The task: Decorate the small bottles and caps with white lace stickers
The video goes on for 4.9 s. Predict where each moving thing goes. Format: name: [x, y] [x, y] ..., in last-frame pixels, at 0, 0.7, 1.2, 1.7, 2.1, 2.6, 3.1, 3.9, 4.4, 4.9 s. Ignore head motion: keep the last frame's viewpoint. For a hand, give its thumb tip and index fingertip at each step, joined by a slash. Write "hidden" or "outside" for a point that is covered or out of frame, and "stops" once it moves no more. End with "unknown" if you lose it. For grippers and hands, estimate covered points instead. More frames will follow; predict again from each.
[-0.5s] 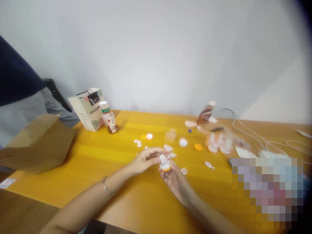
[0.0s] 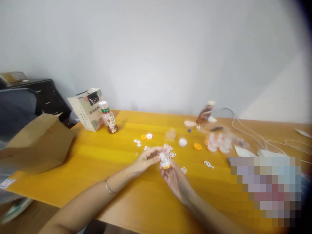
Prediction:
small clear bottle with orange cap: [165, 161] [167, 165] [166, 160] [164, 159] [164, 162] [164, 161] [165, 161] [212, 148] stops
left hand: [162, 159]/[166, 151] [163, 159]/[168, 157] [162, 160]/[165, 150] [166, 165]/[166, 154] [166, 165]/[168, 163] [167, 166]/[167, 161] [163, 160]/[162, 150] [160, 171]/[154, 173] [159, 177]/[152, 176] [140, 144]/[140, 144]
right hand: [170, 161]/[166, 161] [171, 159]/[165, 162] [172, 159]/[168, 157] [169, 163]/[167, 158] [170, 164]/[166, 161] [168, 166]/[170, 159] [170, 169]/[168, 153] [210, 153]/[214, 151] [208, 150]/[213, 150] unknown

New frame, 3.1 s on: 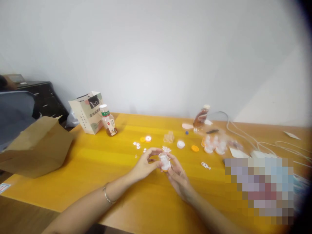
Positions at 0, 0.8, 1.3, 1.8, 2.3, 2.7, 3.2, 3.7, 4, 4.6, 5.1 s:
small clear bottle with orange cap: [165, 162] [209, 150] [209, 149] [208, 150] stops
round orange cap: [142, 139] [142, 139] [142, 139] [142, 139] [142, 139] [143, 139] [145, 142] [153, 168] stops
round white disc: [138, 147] [138, 147] [138, 147] [138, 147] [153, 168] [153, 170] [153, 170] hidden hidden hidden hidden
left hand: [162, 162]/[162, 152] [159, 173]/[153, 175] [159, 178]/[152, 178] [139, 146]/[139, 147] [155, 170]/[153, 169] [145, 143]/[144, 140] [145, 146]/[145, 142] [153, 172]/[156, 163] [135, 153]/[137, 155] [136, 155]/[137, 157] [152, 167]/[153, 167]
right hand: [169, 169]/[167, 154] [207, 155]/[210, 153] [205, 152]/[209, 152] unknown

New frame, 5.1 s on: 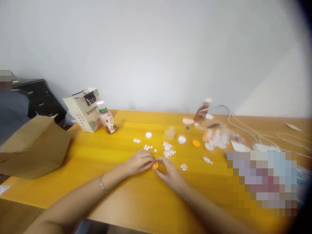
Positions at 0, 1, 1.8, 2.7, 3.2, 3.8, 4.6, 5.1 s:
round orange cap: [155, 166] [156, 165] [155, 166] [158, 162] stops
tiny white round piece: [145, 148] [145, 148] [145, 148] [145, 148] [145, 148] [146, 148] [158, 162] hidden
left hand: [153, 164]/[154, 164] [149, 169]/[156, 166] [153, 167]/[155, 165] [155, 164]/[157, 162] [144, 148]/[146, 148] [145, 149]/[144, 149] [155, 164]/[157, 162] [155, 164]/[158, 164]
right hand: [157, 169]/[155, 162] [157, 169]/[154, 165] [156, 170]/[150, 165] [157, 166]/[156, 158] [159, 163]/[159, 156] stops

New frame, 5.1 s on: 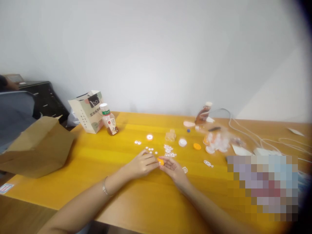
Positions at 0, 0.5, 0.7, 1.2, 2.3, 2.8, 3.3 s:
tiny white round piece: [147, 148] [147, 148] [147, 148] [145, 149] [158, 164] hidden hidden
left hand: [156, 166]/[159, 166] [147, 152]/[150, 149] [145, 149]/[148, 146] [144, 149]/[144, 150] [157, 165]/[161, 165] [156, 171]/[163, 164] [155, 165]/[161, 161]
right hand: [160, 166]/[160, 158] [162, 164]/[162, 159] [162, 164]/[162, 159] [161, 165]/[161, 160] [160, 167]/[162, 167] [162, 167]/[164, 167] [163, 165]/[164, 159]

